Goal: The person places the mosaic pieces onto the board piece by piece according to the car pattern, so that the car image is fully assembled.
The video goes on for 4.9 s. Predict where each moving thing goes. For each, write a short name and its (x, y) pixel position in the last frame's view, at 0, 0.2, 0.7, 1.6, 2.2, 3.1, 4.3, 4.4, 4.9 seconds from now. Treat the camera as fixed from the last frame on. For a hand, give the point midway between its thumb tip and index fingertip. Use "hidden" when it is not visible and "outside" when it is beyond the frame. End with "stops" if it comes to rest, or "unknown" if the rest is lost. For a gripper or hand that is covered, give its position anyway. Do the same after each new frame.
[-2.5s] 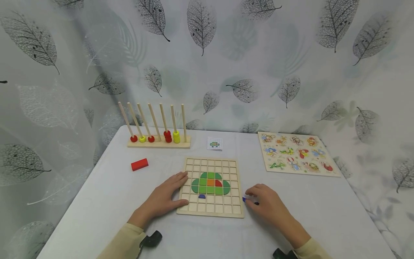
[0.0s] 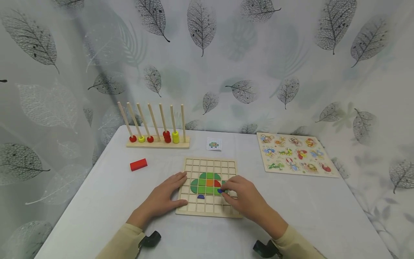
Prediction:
blue semicircle mosaic piece: (221, 191) (216, 192) (206, 196) (200, 200) stops
right hand: (223, 194) (218, 195) (207, 200) (202, 201) (205, 199) (240, 188) (256, 204) (256, 204) (257, 200)

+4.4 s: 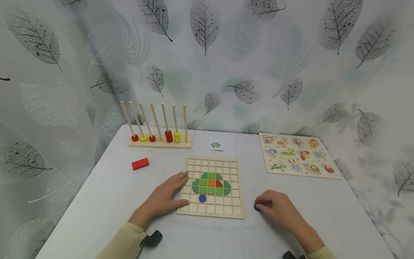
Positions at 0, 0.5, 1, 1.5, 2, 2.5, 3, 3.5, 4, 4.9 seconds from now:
blue semicircle mosaic piece: (257, 205) (257, 201) (258, 200) (248, 190) (232, 190) (221, 196) stops
right hand: (258, 205) (259, 201) (260, 201) (249, 192) (233, 193) (222, 198) (220, 200) (222, 198) (241, 188) (259, 201)

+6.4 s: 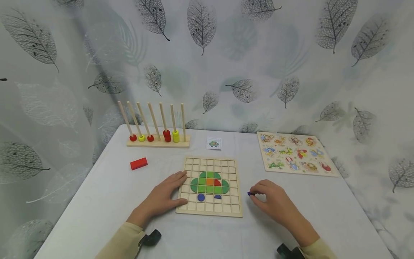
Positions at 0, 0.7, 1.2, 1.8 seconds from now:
blue semicircle mosaic piece: (250, 194) (230, 191) (221, 197) (217, 199)
right hand: (251, 197) (231, 194) (221, 200) (219, 202)

